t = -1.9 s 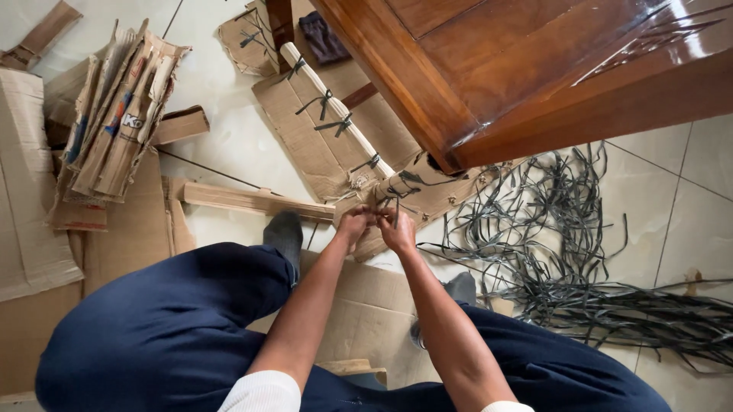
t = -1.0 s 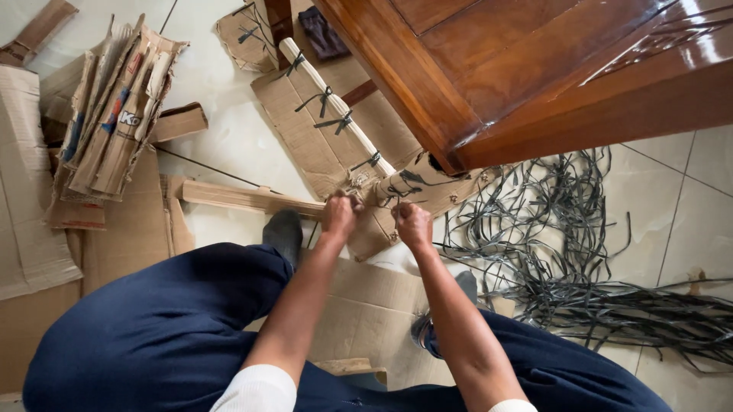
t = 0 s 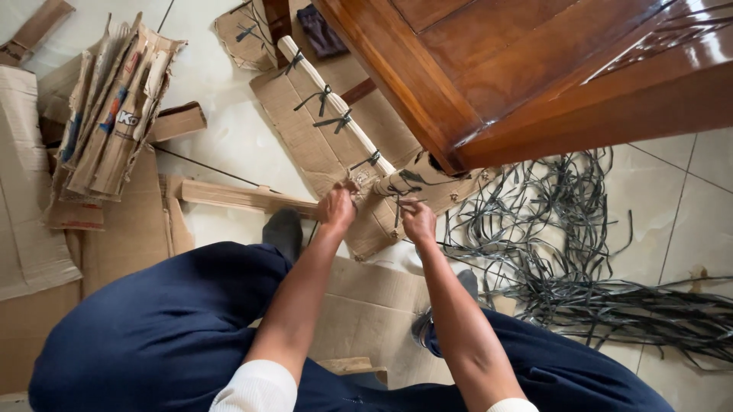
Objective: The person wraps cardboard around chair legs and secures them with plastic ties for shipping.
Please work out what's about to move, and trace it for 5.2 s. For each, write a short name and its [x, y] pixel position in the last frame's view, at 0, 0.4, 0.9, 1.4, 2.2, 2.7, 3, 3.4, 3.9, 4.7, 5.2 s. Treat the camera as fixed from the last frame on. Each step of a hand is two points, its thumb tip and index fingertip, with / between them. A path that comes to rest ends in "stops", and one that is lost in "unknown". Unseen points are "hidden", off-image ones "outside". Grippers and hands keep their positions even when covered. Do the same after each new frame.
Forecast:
left hand: [352, 197]/[357, 188] [352, 192]/[363, 187] [356, 205]/[367, 198] [378, 205]/[376, 202] [379, 195]/[377, 198] [377, 198]/[376, 200] [373, 200]/[375, 198] [374, 197]/[370, 199] [363, 188]/[360, 194] [366, 202]/[367, 209] [402, 223]/[397, 220]
right hand: [405, 210]/[401, 201] [408, 200]/[408, 196] [396, 211]/[391, 202] [385, 209]/[384, 198] [381, 204]/[377, 204] [382, 204]/[380, 198] [380, 208]/[377, 203] [381, 209]/[378, 203] [387, 211]/[391, 212] [406, 248]/[415, 228] [447, 247]/[466, 235]

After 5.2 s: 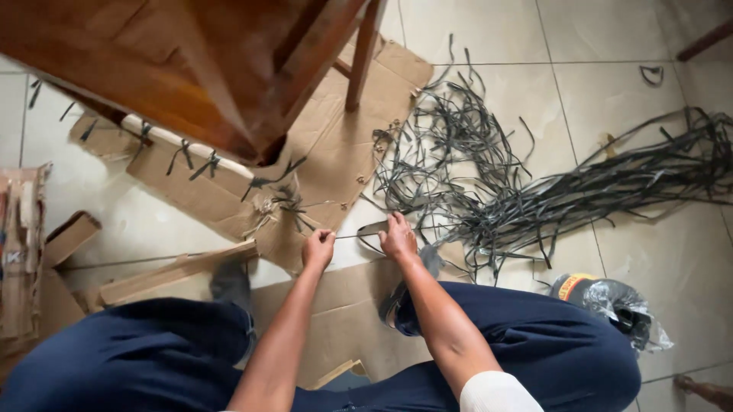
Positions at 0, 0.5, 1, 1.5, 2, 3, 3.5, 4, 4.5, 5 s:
wooden chair: [212, 69] [212, 69] [212, 69] [212, 69] [212, 69] [224, 31] [216, 44] [251, 49] [245, 47] [230, 40]
flat cardboard mat with punched holes: [304, 154] [304, 154] [304, 154] [304, 154] [304, 154] [319, 153] [294, 150] [291, 154] [282, 150] [277, 146]
tangle of black plastic ties: [449, 151] [449, 151] [446, 133] [450, 122] [478, 135] [493, 151] stops
left hand: [333, 233]/[329, 233] [348, 216]/[342, 201] [355, 229]/[340, 197] [355, 228]/[341, 195] [352, 221]/[341, 195] [280, 54]/[229, 42] [204, 70]/[174, 74] [35, 41]/[61, 50] outside/[27, 62] outside
right hand: [380, 232]/[390, 213] [357, 241]/[362, 205] [383, 194]/[390, 153] [383, 174]/[368, 137] [443, 181]/[456, 165] outside outside outside outside outside

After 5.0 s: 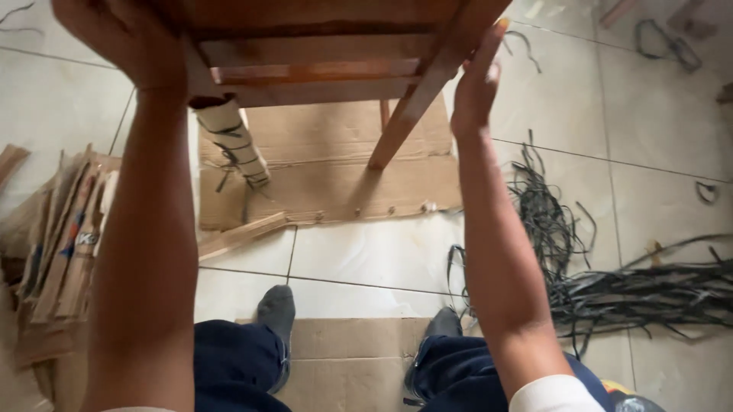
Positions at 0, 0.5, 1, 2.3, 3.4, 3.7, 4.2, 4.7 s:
wooden chair: [321, 51] [313, 22] [295, 19] [352, 33] [367, 47] stops
flat cardboard mat with punched holes: [326, 154] [326, 143] [326, 138] [349, 141] [351, 167] [348, 152] stops
left hand: outside [231, 26]/[167, 8] [295, 16]/[222, 4] [266, 2]/outside [259, 22]/outside [305, 170]/[302, 159] [285, 244]/[284, 237] [238, 250]/[230, 244]
right hand: [502, 32]/[460, 32] [472, 25]/[448, 13] [462, 23]/[452, 9] [390, 77]/[405, 53] [353, 139]/[362, 100] [328, 188]/[342, 154] [311, 288]/[304, 259] [304, 315]/[305, 277]

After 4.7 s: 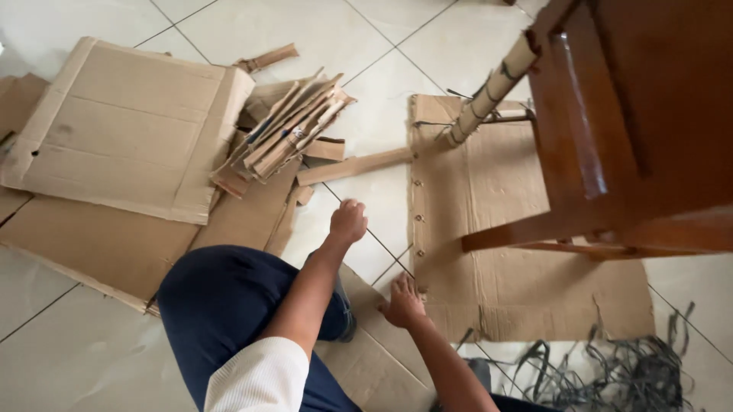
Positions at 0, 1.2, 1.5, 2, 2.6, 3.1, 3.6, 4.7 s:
long narrow cardboard strip: [355, 166] [361, 184] [353, 198] [325, 121] hidden hidden hidden hidden
bundle of folded cardboard pieces: [289, 128] [289, 128] [289, 128] [289, 128] [294, 119] [303, 163] [301, 173] [409, 217]
curled cardboard sleeve: hidden hidden hidden hidden hidden hidden [324, 157] [343, 186]
left hand: [366, 219]/[363, 211] [322, 203]/[323, 179] [327, 203]/[326, 190] [297, 162]/[292, 159] [267, 179]/[243, 155] [268, 217]/[257, 205] [302, 222]/[299, 203] [308, 233]/[299, 215]
right hand: [377, 305]/[396, 277] [365, 305]/[393, 270] [363, 306]/[393, 269] [364, 306]/[393, 271] [356, 314]/[390, 277] [359, 307]/[392, 275] [363, 305]/[388, 270] [365, 303]/[386, 271]

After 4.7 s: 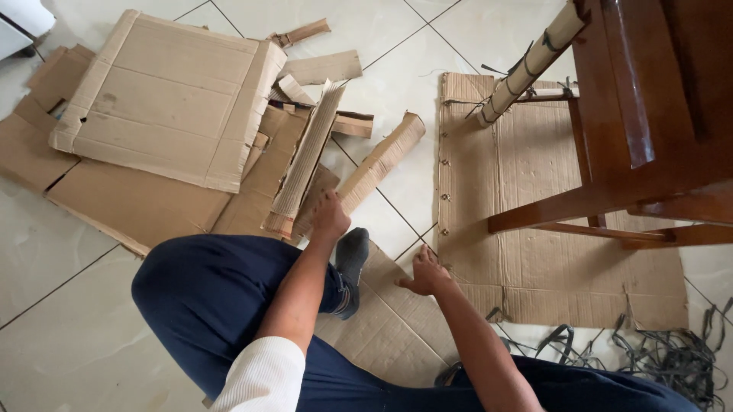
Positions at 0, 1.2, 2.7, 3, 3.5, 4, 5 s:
curled cardboard sleeve: [378, 166] [395, 155] [517, 228] [532, 218] [536, 215] [538, 227] [542, 231]
left hand: [342, 212]/[334, 193] [359, 182]/[363, 179] [501, 249]/[508, 217] [517, 234]/[522, 200] [526, 228]/[534, 194] [555, 253]/[556, 210] [574, 254]/[575, 222]
right hand: [395, 283]/[418, 254] [406, 249]/[412, 242] [501, 254]/[516, 237] [516, 243]/[539, 236] [531, 239]/[550, 235] [527, 250]/[563, 238] [530, 252]/[548, 247]

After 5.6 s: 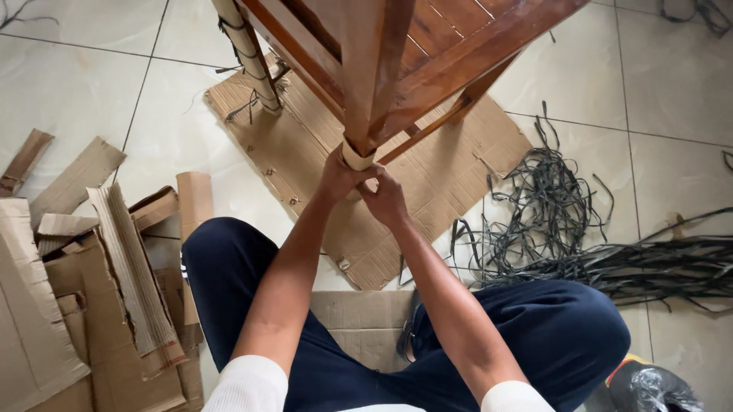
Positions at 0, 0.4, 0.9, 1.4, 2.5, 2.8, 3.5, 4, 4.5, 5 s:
black plastic tie: hidden hidden [414, 252] [427, 254] [412, 218] [408, 213] [420, 203] [381, 147] [382, 155] [385, 157]
left hand: [380, 170]/[368, 147] [383, 170]/[350, 132] [373, 221]/[355, 215] [396, 236]/[387, 226] [406, 214]/[406, 217] [402, 215]/[402, 213] [358, 191]/[345, 180] [373, 157]/[358, 123] [376, 165]/[367, 131] [374, 170]/[368, 126]
right hand: [357, 182]/[364, 167] [372, 199]/[392, 179] [422, 232]/[428, 228] [456, 243]/[464, 240] [411, 234]/[414, 218] [407, 235]/[405, 224] [420, 200]/[420, 204] [384, 150]/[383, 140] [362, 151]/[376, 141] [358, 160]/[369, 145]

